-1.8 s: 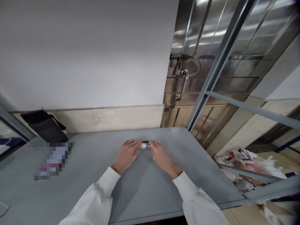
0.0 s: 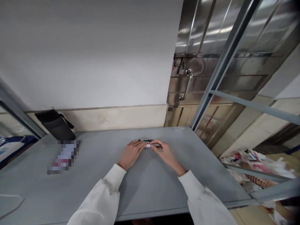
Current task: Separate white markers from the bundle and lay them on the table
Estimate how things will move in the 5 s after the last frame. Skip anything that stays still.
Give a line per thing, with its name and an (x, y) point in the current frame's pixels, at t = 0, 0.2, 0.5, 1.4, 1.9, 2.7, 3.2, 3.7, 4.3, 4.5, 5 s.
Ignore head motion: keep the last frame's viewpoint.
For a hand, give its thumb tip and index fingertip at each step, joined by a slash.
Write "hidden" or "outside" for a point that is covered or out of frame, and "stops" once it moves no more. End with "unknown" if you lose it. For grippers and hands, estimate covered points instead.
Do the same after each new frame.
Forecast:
white pen with grey grip: (147, 146) (147, 146) (147, 145) (144, 143) (142, 143) stops
thin black ink refill: hidden hidden hidden hidden (152, 142) (155, 136) stops
left hand: (146, 147)/(149, 145) (145, 147)/(149, 145) (145, 146)/(150, 143) (143, 144)/(148, 143) (144, 145)/(149, 141) (140, 143)/(144, 141) (141, 143)/(145, 140) stops
right hand: (151, 146)/(150, 145) (153, 145)/(151, 144) (154, 143)/(152, 144) (161, 138)/(159, 140) (157, 139)/(156, 146) (163, 137)/(160, 137) (164, 135)/(162, 141) (164, 135)/(162, 143) (163, 136)/(161, 137) (163, 136)/(161, 138) (165, 135)/(163, 143)

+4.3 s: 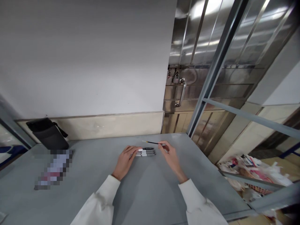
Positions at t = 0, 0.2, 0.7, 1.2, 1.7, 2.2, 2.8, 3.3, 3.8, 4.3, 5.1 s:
white pen with grey grip: (137, 151) (137, 151) (137, 151) (137, 150) (134, 148) (136, 149) (140, 153) (140, 153) (138, 152) (139, 152) (143, 154)
thin black ink refill: (152, 142) (152, 143) (152, 145) (153, 145) (150, 146) (148, 149) (148, 151) (148, 151) hidden hidden hidden
left hand: (138, 151)/(143, 149) (138, 151)/(143, 149) (139, 152)/(143, 149) (138, 151)/(141, 148) (135, 148)/(139, 146) (137, 150)/(140, 148) (142, 155)/(145, 152) (142, 154)/(145, 151) (140, 153)/(144, 150) (141, 153)/(144, 151) (143, 156)/(147, 153)
right hand: (160, 144)/(158, 145) (160, 144)/(158, 145) (162, 143)/(160, 151) (162, 142)/(160, 152) (158, 145)/(157, 150) (155, 148)/(154, 150) (152, 151)/(151, 152) (152, 151)/(150, 152) (159, 146)/(157, 146) (157, 147)/(155, 147) (150, 152)/(150, 152)

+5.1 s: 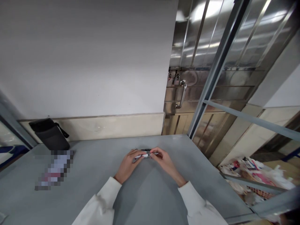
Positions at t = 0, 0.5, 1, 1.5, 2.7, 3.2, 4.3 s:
right hand: (151, 154)/(150, 154) (152, 152)/(149, 153) (153, 151)/(150, 152) (154, 150)/(151, 152) (153, 150)/(151, 152) (153, 151)/(150, 152) (148, 140)/(145, 145)

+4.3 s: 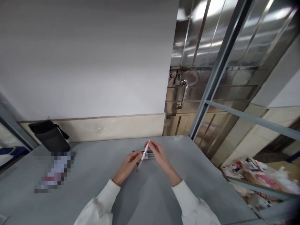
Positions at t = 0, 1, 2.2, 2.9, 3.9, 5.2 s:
white pen with grey grip: (143, 156) (160, 151) (161, 149) (162, 150) (145, 157) (142, 179)
left hand: (143, 154)/(145, 158) (137, 150)/(140, 153) (137, 150)/(140, 153) (137, 149)/(140, 152) (143, 154)/(144, 150) (132, 183)/(133, 181)
right hand: (149, 142)/(146, 147) (167, 140)/(168, 144) (168, 139)/(168, 140) (169, 140)/(169, 140) (147, 156)/(146, 155) (157, 179)/(155, 179)

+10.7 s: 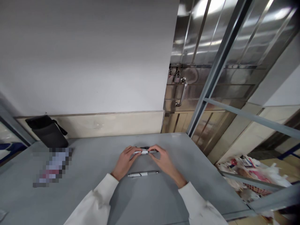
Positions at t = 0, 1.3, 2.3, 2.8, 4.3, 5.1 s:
white pen with grey grip: (143, 152) (138, 149) (138, 148) (134, 146) (137, 149) (136, 148)
thin black ink refill: hidden hidden (148, 149) (152, 140) (153, 145) (151, 142)
left hand: (141, 153)/(143, 151) (136, 149)/(138, 148) (137, 150)/(139, 148) (134, 147)/(135, 146) (136, 150)/(138, 148) (136, 149)/(138, 148)
right hand: (150, 153)/(148, 151) (156, 145)/(154, 146) (154, 146)/(151, 150) (161, 142)/(159, 145) (164, 141)/(162, 149) (162, 142)/(159, 146)

